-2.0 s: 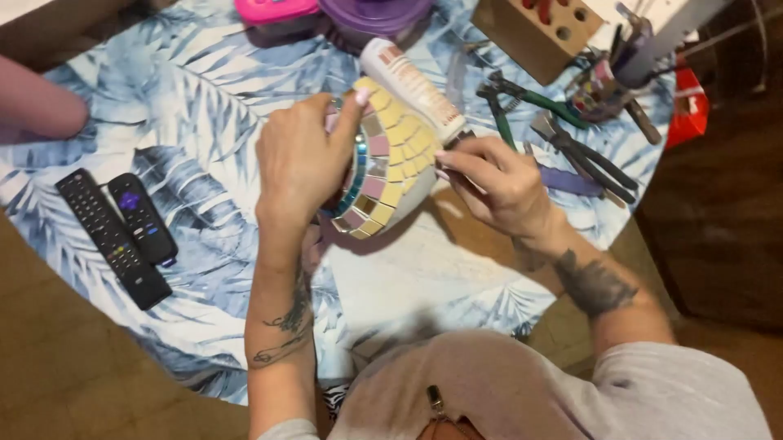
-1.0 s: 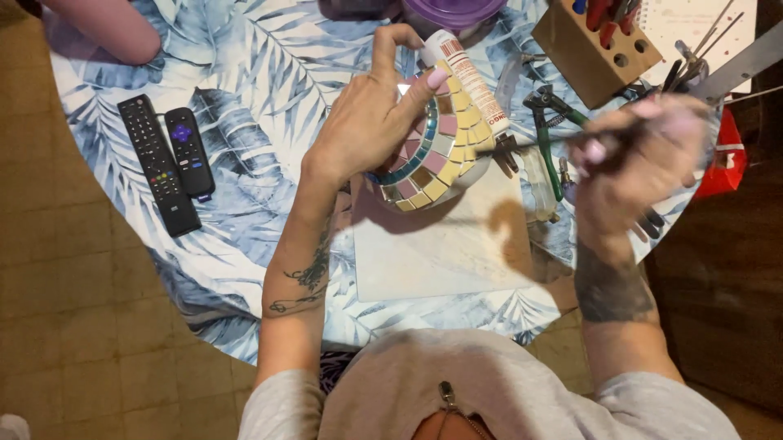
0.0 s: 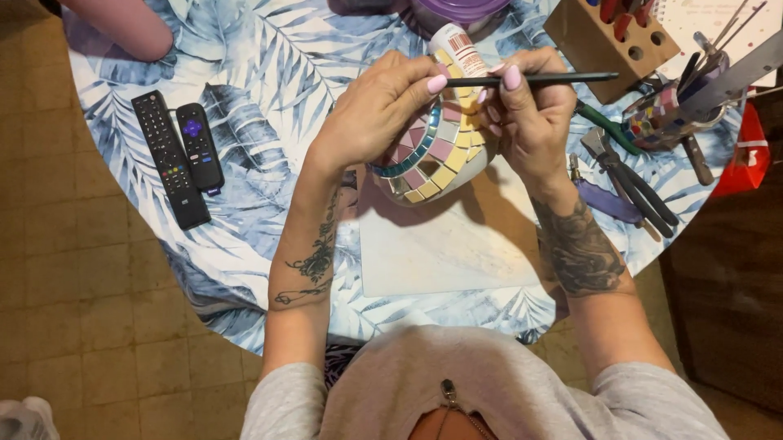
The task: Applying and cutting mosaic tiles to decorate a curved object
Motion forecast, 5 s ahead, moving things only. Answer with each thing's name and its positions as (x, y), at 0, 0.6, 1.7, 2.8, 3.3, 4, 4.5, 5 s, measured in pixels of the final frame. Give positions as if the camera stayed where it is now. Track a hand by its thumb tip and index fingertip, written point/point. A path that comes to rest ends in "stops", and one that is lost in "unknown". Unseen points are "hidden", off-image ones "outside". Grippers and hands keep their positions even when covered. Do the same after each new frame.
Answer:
black pencil: (529, 79) (532, 208) (494, 245) (501, 243) (509, 239) stops
left hand: (438, 78)/(448, 82) (426, 66)/(430, 78) (430, 71)/(419, 95) (436, 71)/(427, 95) (435, 70)/(419, 97) (430, 72)/(412, 101) stops
right hand: (509, 73)/(504, 74) (517, 200)/(521, 196) (456, 211)/(468, 211) (464, 210)/(474, 209) (469, 207)/(481, 203) stops

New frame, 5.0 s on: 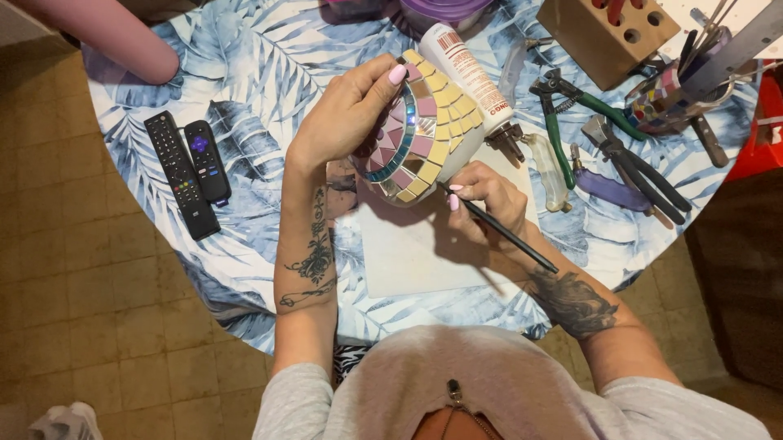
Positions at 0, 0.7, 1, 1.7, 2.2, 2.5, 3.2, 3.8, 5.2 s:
mosaic-tiled pot: (418, 130) (417, 130) (420, 130) (426, 130) (430, 130) (429, 130) (412, 146) (418, 146) (419, 146)
black pencil: (497, 227) (511, 215) (511, 218) (523, 209) (527, 206) (523, 205) (545, 174) (517, 216) (516, 212)
left hand: (403, 69)/(388, 100) (402, 69)/(396, 99) (402, 70)/(414, 88) (405, 70)/(404, 99) (407, 70)/(392, 102) (406, 70)/(391, 104) (392, 99)/(385, 129) (397, 100)/(379, 129) (398, 100)/(378, 129)
right hand: (454, 198)/(464, 194) (465, 189)/(478, 187) (464, 191)/(475, 187) (475, 181)/(487, 178) (478, 179)/(492, 176) (478, 181)/(489, 176) (497, 170)/(500, 172) (466, 195)/(474, 192) (465, 190)/(472, 188)

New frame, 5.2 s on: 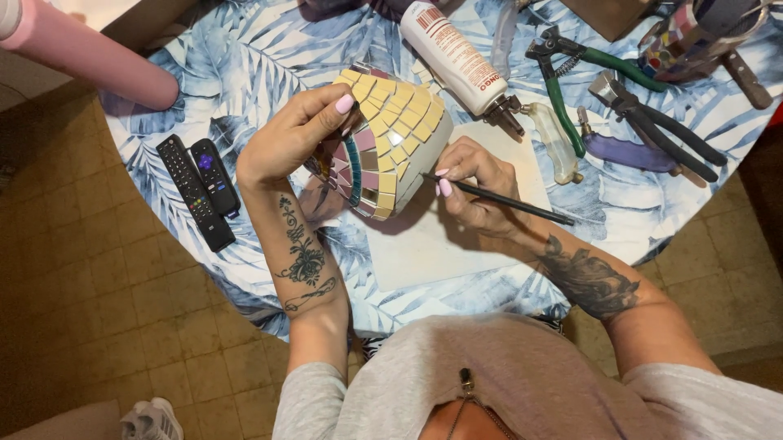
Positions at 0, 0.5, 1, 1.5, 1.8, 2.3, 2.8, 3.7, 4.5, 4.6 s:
black pencil: (498, 198) (503, 194) (506, 190) (509, 185) (515, 171) (508, 192) (501, 197) (504, 187) (506, 183) (509, 177)
left hand: (353, 100)/(342, 131) (353, 99)/(341, 131) (354, 98)/(349, 132) (354, 99)/(351, 134) (354, 101)/(352, 133) (334, 134)/(327, 168) (334, 138)/(327, 172) stops
right hand: (442, 181)/(449, 178) (446, 178)/(452, 174) (447, 172)/(456, 171) (452, 166)/(460, 166) (461, 152)/(467, 153) (448, 180)/(454, 178) (442, 180)/(448, 180) (446, 171)/(454, 170) (449, 166)/(457, 166) (452, 161)/(459, 161)

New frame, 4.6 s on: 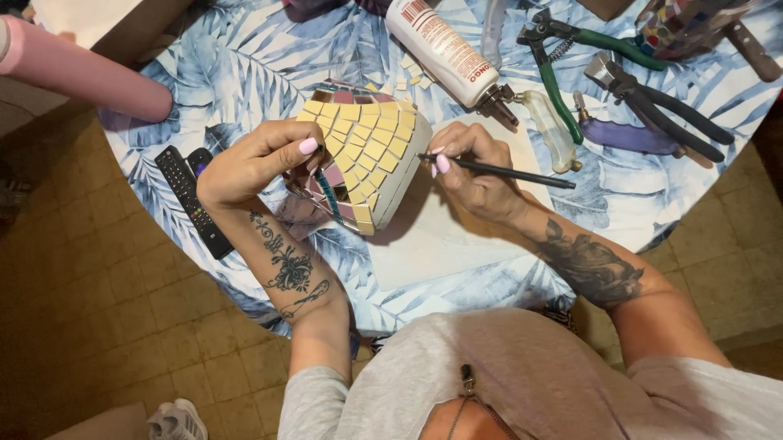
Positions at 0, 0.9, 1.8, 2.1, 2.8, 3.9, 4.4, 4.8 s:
mosaic-tiled pot: (362, 155) (363, 155) (364, 155) (365, 154) (359, 160) (332, 178) (339, 173) (328, 184)
black pencil: (498, 171) (501, 157) (504, 147) (505, 144) (519, 168) (432, 154) (404, 84) (390, 103)
left hand: (318, 146)/(314, 182) (319, 146)/(314, 180) (322, 147)/(315, 183) (321, 146)/(316, 183) (323, 135)/(318, 163) (323, 142)/(310, 162) (328, 141)/(337, 160) (319, 144)/(322, 161)
right hand: (438, 158)/(447, 158) (444, 144)/(451, 145) (450, 133)/(457, 134) (453, 129)/(459, 131) (465, 151)/(470, 146) (421, 164)/(400, 135) (343, 118)/(347, 108) (331, 139)/(328, 123)

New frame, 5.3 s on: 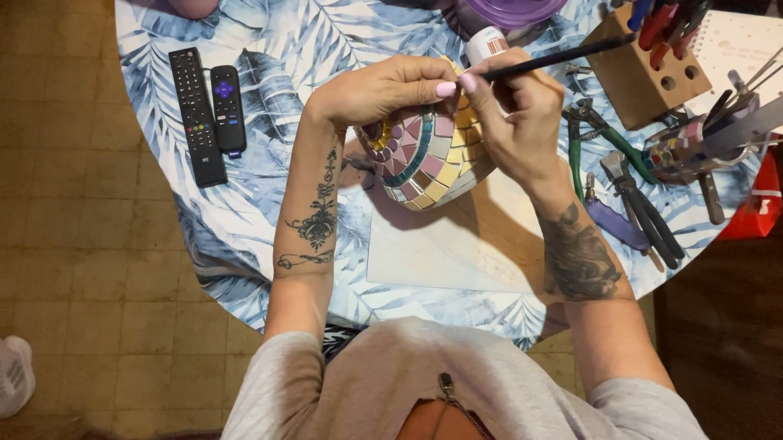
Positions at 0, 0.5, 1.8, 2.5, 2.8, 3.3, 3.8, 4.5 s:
mosaic-tiled pot: (428, 141) (432, 129) (432, 118) stops
black pencil: (544, 60) (539, 103) hidden hidden hidden hidden hidden hidden
left hand: (452, 92)/(463, 105) (452, 103)/(466, 53) (459, 91)/(474, 47) stops
right hand: (473, 72)/(477, 73) (551, 101)/(572, 103) (474, 144)/(475, 130) (475, 146)/(476, 136) (462, 158)/(464, 149) (454, 161)/(458, 154) stops

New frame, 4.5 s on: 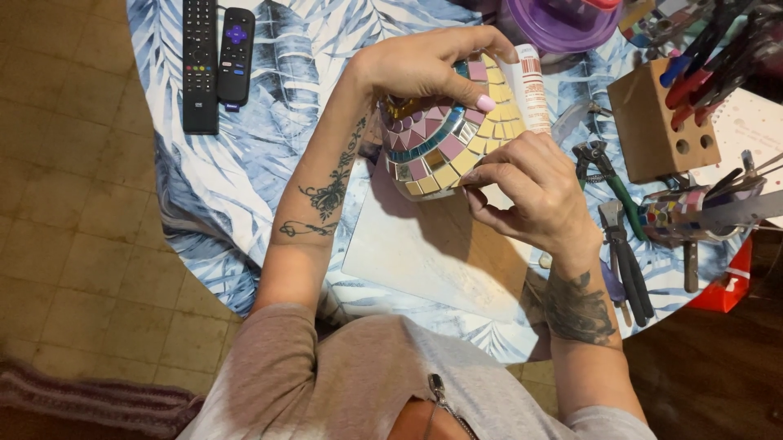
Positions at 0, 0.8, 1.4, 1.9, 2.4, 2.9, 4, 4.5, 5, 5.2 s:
right hand: (464, 179)/(473, 174) (474, 189)/(485, 173) (460, 215)/(456, 183) (500, 216)/(515, 166) (457, 236)/(460, 199) (456, 231)/(453, 184) (522, 194)/(533, 171) (454, 239)/(465, 199) (454, 226)/(455, 184) (455, 226)/(456, 185)

